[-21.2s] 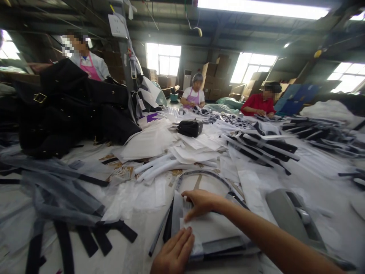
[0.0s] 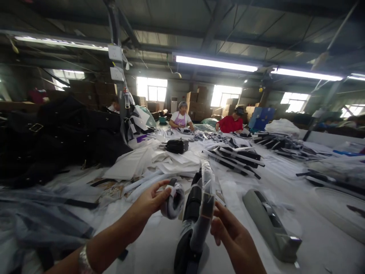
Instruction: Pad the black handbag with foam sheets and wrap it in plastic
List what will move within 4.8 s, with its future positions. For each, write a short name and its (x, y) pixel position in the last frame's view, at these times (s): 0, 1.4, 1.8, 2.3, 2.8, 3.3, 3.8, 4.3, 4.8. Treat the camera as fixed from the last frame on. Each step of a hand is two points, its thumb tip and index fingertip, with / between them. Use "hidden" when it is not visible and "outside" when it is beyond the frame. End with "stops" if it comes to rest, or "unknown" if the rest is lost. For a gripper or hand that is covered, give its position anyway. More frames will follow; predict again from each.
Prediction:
black handbag with wrapped handles: (194, 225) (200, 200) (196, 209) (194, 212) (189, 217) (190, 218) (191, 215) stops
coiled strap in plastic wrap: (173, 199) (213, 177) (203, 187) (201, 186) (199, 188) (202, 190) (201, 187) (202, 183) (204, 181)
thin brown and white strip: hidden (249, 189) (215, 187) (212, 188) (215, 187) (217, 201) (215, 196) (225, 192) (234, 192)
left hand: (172, 187)/(172, 181) (214, 171)/(211, 170) (202, 182)/(201, 176) (201, 181)/(198, 173) (198, 181)/(197, 173) (202, 184)/(202, 176) (203, 185)/(202, 175) (207, 186)/(207, 176) (207, 186)/(206, 175)
right hand: (217, 215)/(212, 200) (193, 217)/(196, 193) (216, 192)/(215, 191) (211, 195)/(213, 194) (218, 189)/(217, 192) (222, 207)/(211, 202) (212, 202)/(208, 205) (205, 190)/(195, 190) (212, 184)/(200, 184)

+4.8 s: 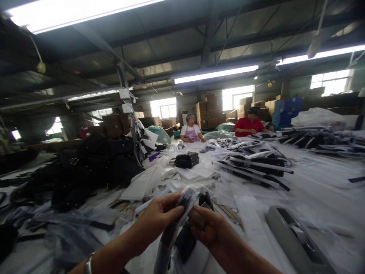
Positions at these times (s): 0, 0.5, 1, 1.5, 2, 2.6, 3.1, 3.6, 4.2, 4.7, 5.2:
black handbag with wrapped handles: (182, 240) (180, 245) (178, 249) (175, 249) (175, 250) (179, 255) (185, 253) (207, 222) (209, 217) (187, 251) (191, 247)
thin brown and white strip: (197, 217) (184, 216) (172, 204) (176, 211) (170, 213) (174, 213) (177, 212) (177, 212) (182, 212) (186, 213) (185, 212)
left hand: (188, 208)/(193, 195) (190, 209)/(192, 200) (187, 211)/(178, 189) (183, 211)/(184, 198) (184, 215)/(183, 205) (185, 212)/(185, 204) (182, 213)/(186, 202) (180, 220)/(185, 202) (184, 226)/(184, 199) (191, 216)/(191, 208) (192, 214)/(191, 207)
right hand: (195, 205)/(187, 205) (188, 205)/(185, 206) (189, 207)/(186, 206) (195, 217)/(191, 212) (184, 214)/(182, 209) (183, 215)/(184, 211) (186, 210)/(190, 220) (184, 212)/(185, 217) (187, 214)/(185, 214) (191, 218)/(186, 217) (332, 260)/(339, 272)

